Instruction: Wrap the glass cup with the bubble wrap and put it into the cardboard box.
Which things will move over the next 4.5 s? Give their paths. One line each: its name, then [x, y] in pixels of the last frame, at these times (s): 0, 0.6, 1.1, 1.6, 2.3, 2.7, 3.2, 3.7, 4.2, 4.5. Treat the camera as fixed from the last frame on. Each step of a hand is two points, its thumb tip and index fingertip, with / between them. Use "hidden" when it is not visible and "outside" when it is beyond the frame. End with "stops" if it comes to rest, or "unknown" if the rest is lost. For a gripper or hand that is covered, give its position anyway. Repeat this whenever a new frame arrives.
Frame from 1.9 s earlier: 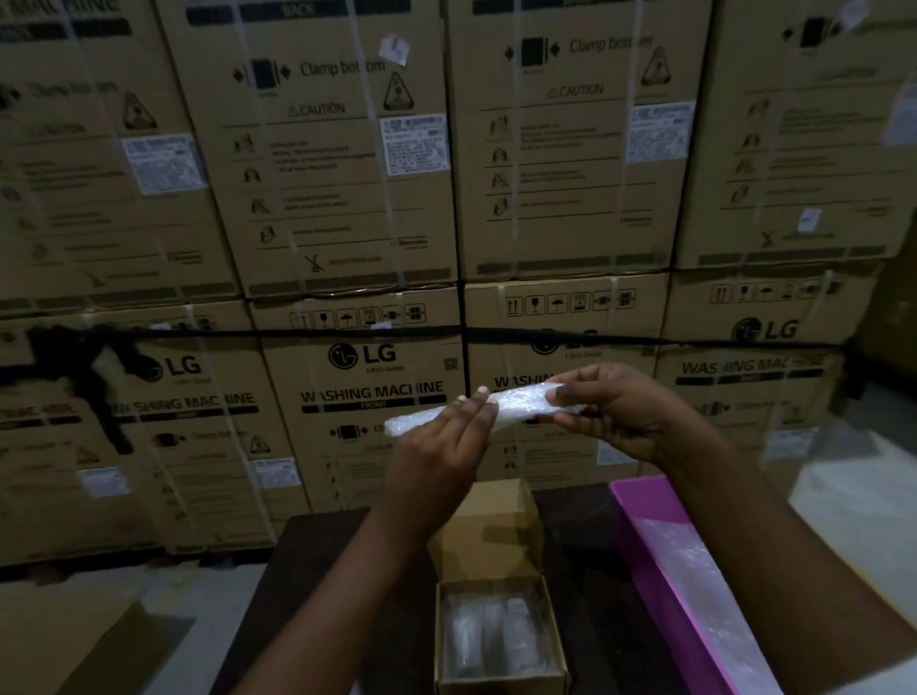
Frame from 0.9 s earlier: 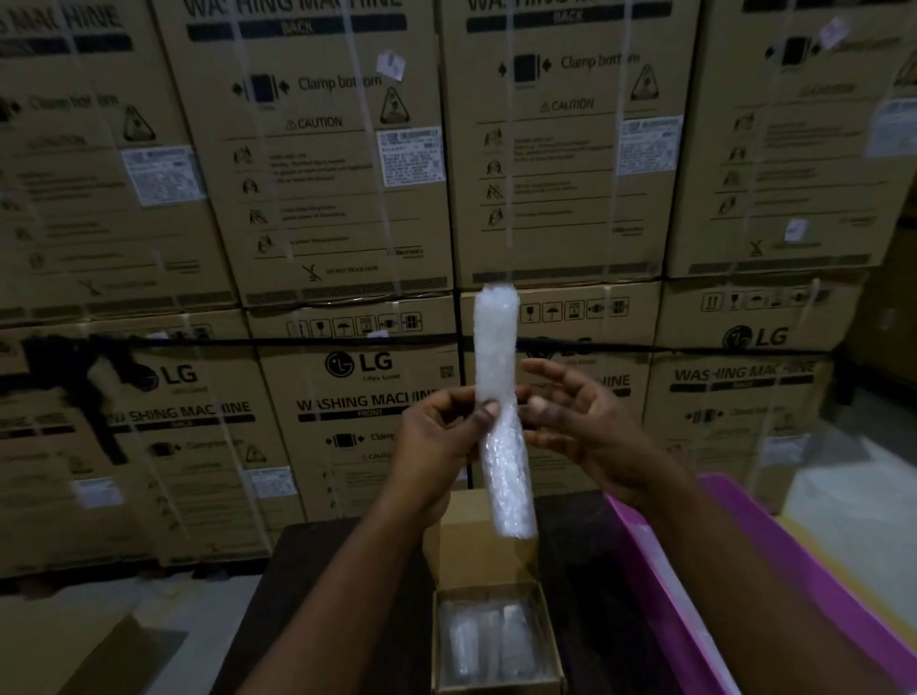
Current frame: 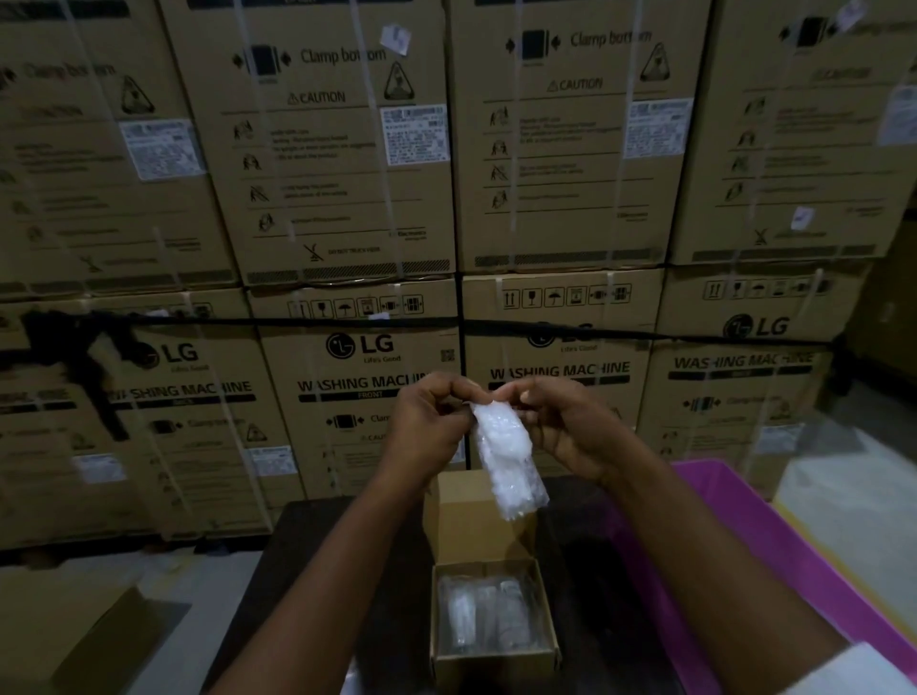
folded bubble wrap roll: [507, 456] [484, 430] [466, 488] [464, 551] [448, 589] [444, 598] [449, 607] [444, 612] stops
left hand: [479, 414]/[487, 402] [469, 391]/[467, 389] [456, 447]/[455, 444] [448, 517]/[446, 521] [448, 569]/[446, 565] [449, 572]/[444, 568] [440, 573]/[443, 557] [441, 585]/[438, 569] [439, 592]/[434, 572] [445, 592]/[454, 573]
right hand: [515, 398]/[494, 397] [477, 441]/[476, 421] [468, 505]/[473, 482] [469, 575]/[469, 562] [456, 626]/[450, 616] [445, 624]/[447, 607] [446, 624]/[448, 618] [439, 631]/[444, 621] stops

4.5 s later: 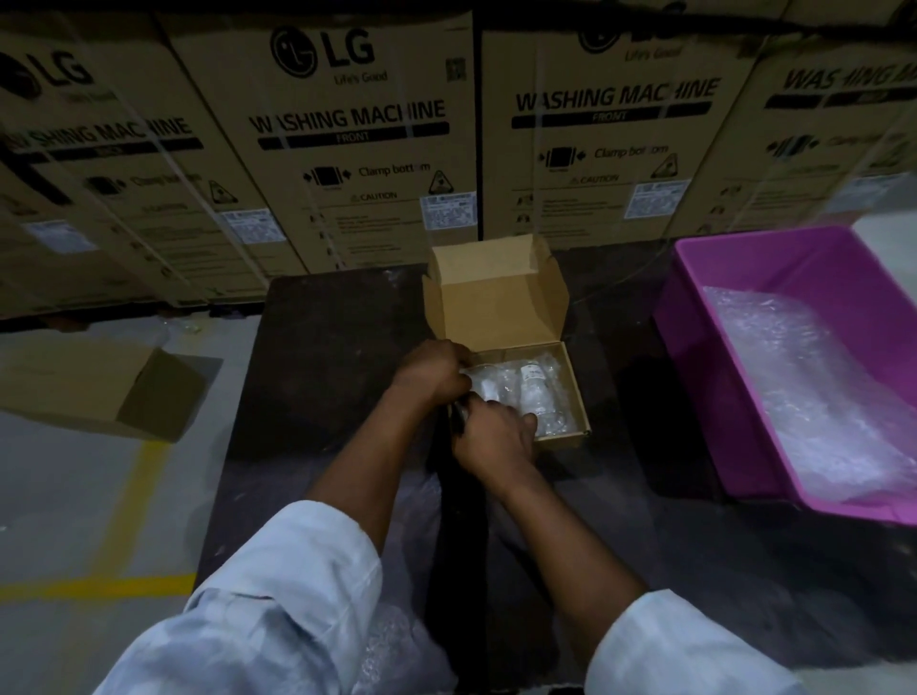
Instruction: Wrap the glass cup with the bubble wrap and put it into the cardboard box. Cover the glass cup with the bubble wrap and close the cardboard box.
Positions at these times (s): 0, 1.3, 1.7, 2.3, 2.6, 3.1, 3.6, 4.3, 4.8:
bubble wrap sheet: [805, 390] [805, 390] [805, 390] [805, 390] [805, 390] [805, 390] [779, 412] [816, 401] outside
left hand: [465, 383]/[474, 361] [457, 361]/[453, 357] [459, 361]/[456, 358] [466, 359]/[466, 358] [580, 270]/[582, 254] [825, 337]/[809, 289] [733, 335]/[718, 300] [790, 268]/[793, 263] [910, 135]/[913, 131]
right hand: [459, 424]/[463, 406] [477, 423]/[472, 421] [476, 424]/[474, 414] [477, 428]/[467, 420] [653, 307]/[648, 283] [862, 314]/[876, 259] [766, 350]/[759, 307] [840, 295]/[842, 289] outside

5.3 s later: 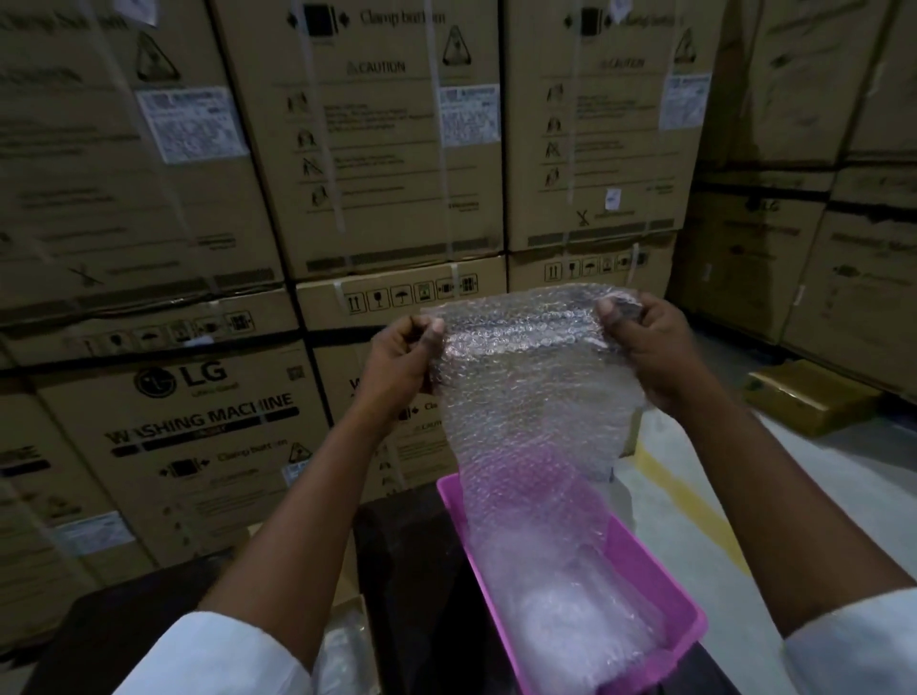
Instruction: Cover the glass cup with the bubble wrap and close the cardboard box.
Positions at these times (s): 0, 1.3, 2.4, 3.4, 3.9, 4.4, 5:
bubble wrap sheet: [533, 423] [106, 531] [45, 610] [77, 599] [82, 578] [12, 611] [100, 598]
left hand: [439, 324]/[445, 335] outside outside outside outside outside outside/[19, 468]
right hand: [599, 307]/[599, 303] [317, 352]/[291, 348] [278, 374]/[265, 372] [286, 387]/[258, 384] [266, 390]/[260, 363] [231, 415]/[237, 400] [253, 412]/[241, 375]

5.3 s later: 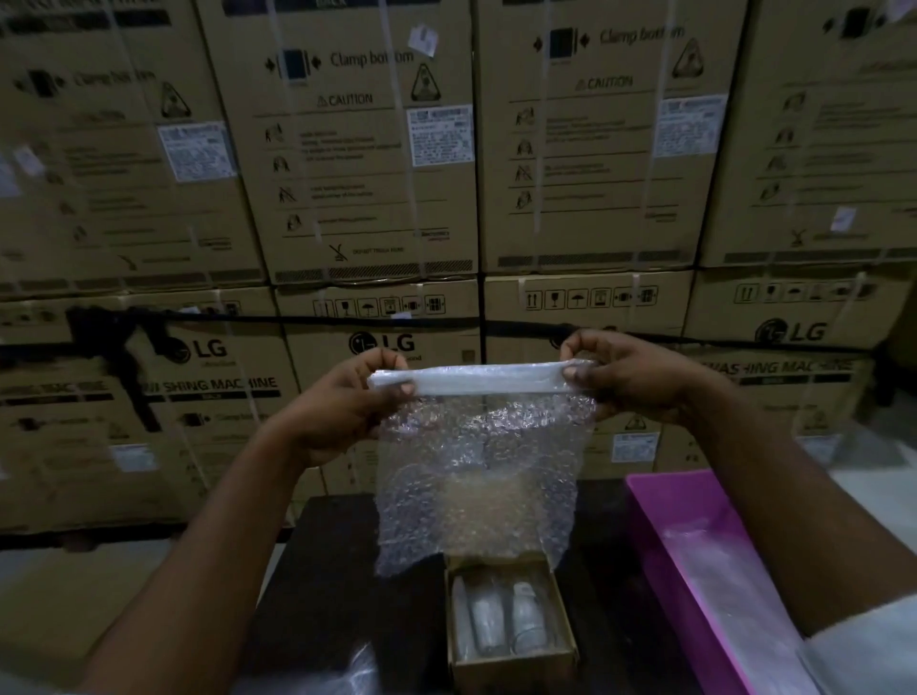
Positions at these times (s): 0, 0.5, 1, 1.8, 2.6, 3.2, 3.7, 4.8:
bubble wrap sheet: [481, 456] [498, 459] [477, 431] [503, 451] [486, 438] [488, 404] [498, 406] [489, 410]
left hand: [409, 391]/[410, 379] [410, 378]/[408, 365] [415, 374]/[422, 370] [396, 386]/[413, 393] [412, 395]/[416, 376] [409, 400]/[410, 366] [413, 397]/[419, 367] [428, 421]/[430, 397]
right hand: [569, 376]/[561, 369] [574, 347]/[579, 355] [572, 366]/[560, 320] [604, 354]/[559, 365] [568, 382]/[557, 367] [570, 376]/[553, 339] [568, 379]/[556, 368] [560, 400]/[541, 376]

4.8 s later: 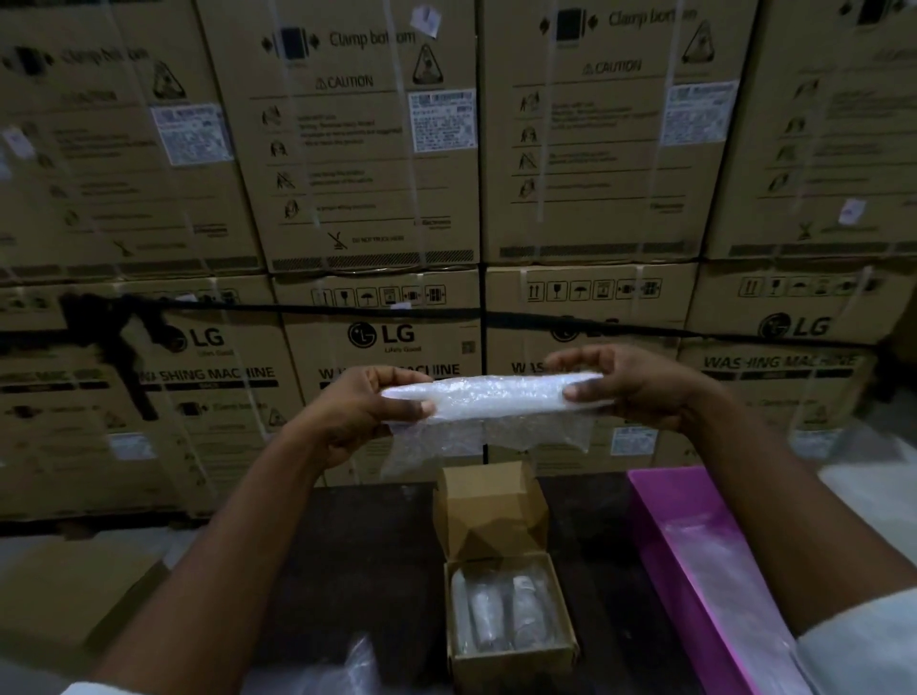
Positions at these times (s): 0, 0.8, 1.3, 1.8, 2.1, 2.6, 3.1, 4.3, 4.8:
bubble wrap sheet: [493, 404] [486, 391] [489, 419] [513, 425] [497, 413] [504, 388] [491, 354] [496, 432] [480, 442]
left hand: [430, 415]/[432, 390] [399, 366]/[394, 386] [424, 435]/[424, 422] [443, 409]/[453, 393] [415, 389]/[421, 348] [483, 392]/[494, 373] [487, 345]/[481, 326] [494, 434]/[487, 411] [476, 448]/[443, 416]
right hand: [567, 394]/[547, 370] [578, 345]/[566, 377] [578, 415]/[553, 399] [518, 430]/[503, 413] [528, 435]/[498, 383] [520, 380]/[502, 343] [506, 353]/[498, 327] [518, 391]/[503, 390] [486, 466]/[488, 452]

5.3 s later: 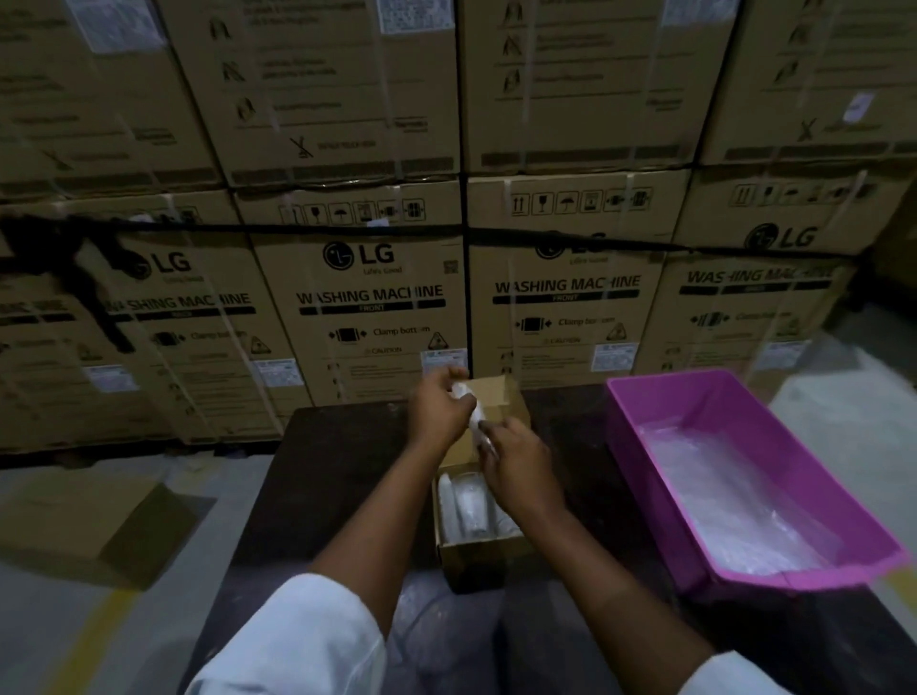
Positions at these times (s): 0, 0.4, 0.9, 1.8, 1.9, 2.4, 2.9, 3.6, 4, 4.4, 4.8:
bubble wrap sheet: [473, 411] [499, 469] [494, 476] [491, 483] [490, 485] [491, 480] [489, 491] [485, 495] [483, 498] [481, 499] [486, 485]
left hand: [472, 395]/[468, 373] [492, 460]/[499, 454] [482, 468]/[489, 467] [493, 466]/[491, 459] [490, 464]/[488, 455] [491, 472]/[486, 459] [489, 464]/[487, 459] [490, 471]/[491, 464] [477, 475]/[489, 471] [480, 476]/[481, 474] [481, 486]/[476, 469]
right hand: [484, 439]/[477, 421] [501, 496]/[490, 484] [496, 503]/[483, 488] [498, 505]/[488, 493] [494, 503]/[485, 485] [498, 506]/[489, 499] [497, 542]/[494, 532] [492, 518]/[490, 513] [499, 507]/[490, 505] [494, 538]/[494, 534] [496, 537]/[495, 529]

